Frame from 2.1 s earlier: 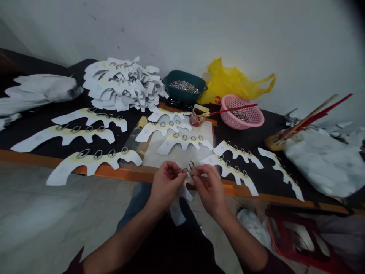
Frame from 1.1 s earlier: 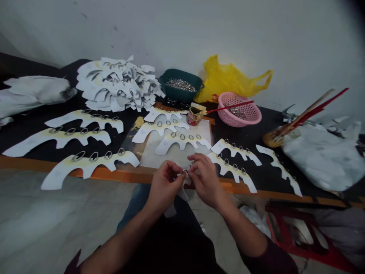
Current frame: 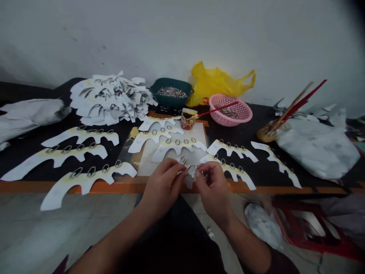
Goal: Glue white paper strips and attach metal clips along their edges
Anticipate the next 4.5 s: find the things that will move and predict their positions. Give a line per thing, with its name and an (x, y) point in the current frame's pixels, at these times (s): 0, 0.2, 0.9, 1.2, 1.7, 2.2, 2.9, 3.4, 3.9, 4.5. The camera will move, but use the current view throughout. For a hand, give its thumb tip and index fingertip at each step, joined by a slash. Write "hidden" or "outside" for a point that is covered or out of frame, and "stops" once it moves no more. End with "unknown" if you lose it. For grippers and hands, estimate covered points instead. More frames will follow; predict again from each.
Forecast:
white scalloped strip with metal rings: (189, 174) (186, 170) (183, 181) (184, 180) (186, 184) (186, 184) (185, 179) (188, 185) (188, 187) (186, 188)
left hand: (184, 172)/(188, 170) (184, 174)/(188, 173) (182, 183)/(181, 177) (185, 180)/(182, 176) (183, 182)/(182, 186) (180, 182)/(180, 184) (187, 182)/(181, 170) (186, 185)/(178, 180) (185, 186)/(180, 182) (184, 187)/(180, 184)
right hand: (199, 172)/(202, 170) (194, 175)/(197, 175) (194, 180)/(201, 181) (193, 181)/(197, 183) (196, 181)/(203, 184) (196, 182)/(203, 184) (196, 184)/(200, 187) (198, 188)/(205, 190) stops

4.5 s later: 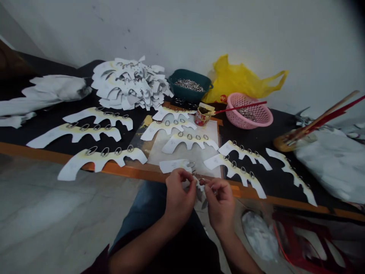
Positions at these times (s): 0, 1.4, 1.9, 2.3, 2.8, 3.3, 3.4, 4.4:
white scalloped strip with metal rings: (196, 183) (193, 168) (193, 170) (185, 166) (193, 171) (192, 171) stops
left hand: (193, 181)/(189, 178) (186, 164)/(196, 151) (190, 166)/(200, 159) (188, 152)/(187, 142) (188, 170)/(197, 166) (190, 165)/(194, 168) (191, 166)/(194, 168) (190, 168)/(194, 171)
right hand: (207, 186)/(214, 191) (203, 168)/(195, 168) (199, 172)/(194, 170) (198, 172)/(192, 171) (202, 173)/(194, 170) (200, 167)/(195, 169) stops

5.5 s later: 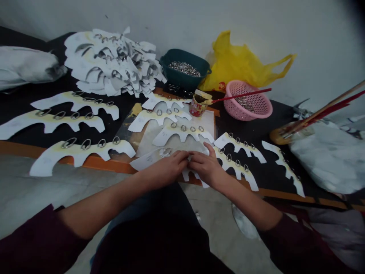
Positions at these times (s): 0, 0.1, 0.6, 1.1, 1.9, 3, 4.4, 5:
white scalloped strip with metal rings: (171, 156) (169, 155) (167, 155) (169, 154) (179, 162) (173, 160) (178, 168) (184, 160)
left hand: (180, 169)/(189, 166) (180, 170)/(188, 166) (186, 166)/(185, 166) (185, 168)/(185, 167) (177, 182)/(182, 170) (179, 169)/(178, 162) (186, 175)/(182, 161) (185, 191)/(179, 188)
right hand: (192, 163)/(191, 169) (194, 164)/(191, 169) (198, 169)/(191, 173) (196, 172)/(189, 172) (188, 166)/(186, 159) (182, 177)/(182, 169) (191, 174)/(190, 164) (204, 165)/(202, 155)

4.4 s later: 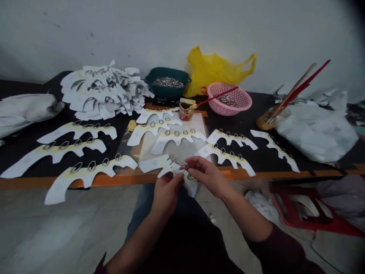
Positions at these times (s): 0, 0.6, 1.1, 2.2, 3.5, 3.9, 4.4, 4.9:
white scalloped strip with metal rings: (176, 168) (181, 161) (178, 169) (181, 170) (191, 167) (184, 170) (183, 178) (184, 180)
left hand: (184, 172)/(180, 162) (185, 186)/(181, 186) (189, 175)/(181, 165) (197, 178)/(193, 171) (200, 157)/(201, 156) (199, 155)/(195, 158) (197, 162)/(191, 161) (189, 162)/(183, 160)
right hand: (189, 171)/(187, 163) (199, 161)/(196, 153) (191, 175)/(191, 165) (199, 177)/(194, 173) (204, 160)/(200, 160) (205, 160)/(202, 163) (201, 167)/(197, 167) (201, 162)/(198, 155)

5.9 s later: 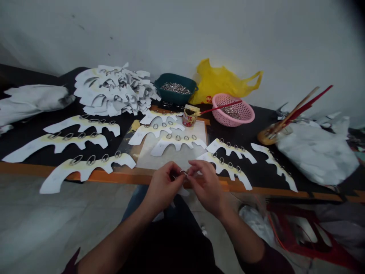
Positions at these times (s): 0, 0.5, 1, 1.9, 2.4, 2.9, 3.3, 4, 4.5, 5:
white scalloped strip with metal rings: (181, 190) (181, 193) (182, 188) (182, 192) (172, 186) (187, 179) (184, 179) (186, 182) (189, 176) (188, 170)
left hand: (188, 175)/(182, 176) (187, 177)/(180, 180) (184, 180)/(179, 182) (182, 183)/(178, 187) (184, 175)/(184, 171) (184, 180)/(186, 178) (181, 178)/(181, 181) (182, 178)/(190, 168) (187, 172)/(199, 162) (184, 167)/(191, 156)
right hand: (191, 177)/(190, 166) (189, 181)/(191, 167) (187, 181)/(187, 176) (189, 179)/(184, 173) (188, 173)/(189, 176) (195, 181)/(194, 182) (195, 181)/(193, 182) (195, 183)/(196, 184) (196, 175)/(197, 176) (197, 173)/(191, 176)

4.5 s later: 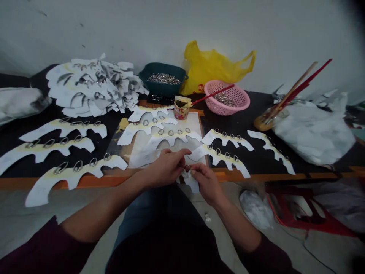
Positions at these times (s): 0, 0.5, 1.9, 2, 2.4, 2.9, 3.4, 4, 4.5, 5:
white scalloped strip with metal rings: (184, 172) (183, 166) (167, 160) (166, 160) (165, 161) (166, 158) (165, 160) (166, 159) (165, 162) (161, 173)
left hand: (181, 168)/(193, 156) (178, 163)/(185, 151) (183, 170)/(188, 168) (183, 171)/(188, 168) (183, 171)/(186, 169) (183, 174)/(187, 169) (185, 169)/(185, 170) (184, 181)/(184, 178) (167, 190)/(162, 187) (172, 180)/(173, 174)
right hand: (191, 170)/(192, 170) (193, 168)/(186, 171) (193, 165)/(189, 170) (191, 167)/(189, 170) (193, 166)/(189, 171) (195, 170)/(189, 173) (197, 172)/(190, 172) (194, 173)/(193, 174) (184, 168)/(188, 169) (184, 179)/(183, 176)

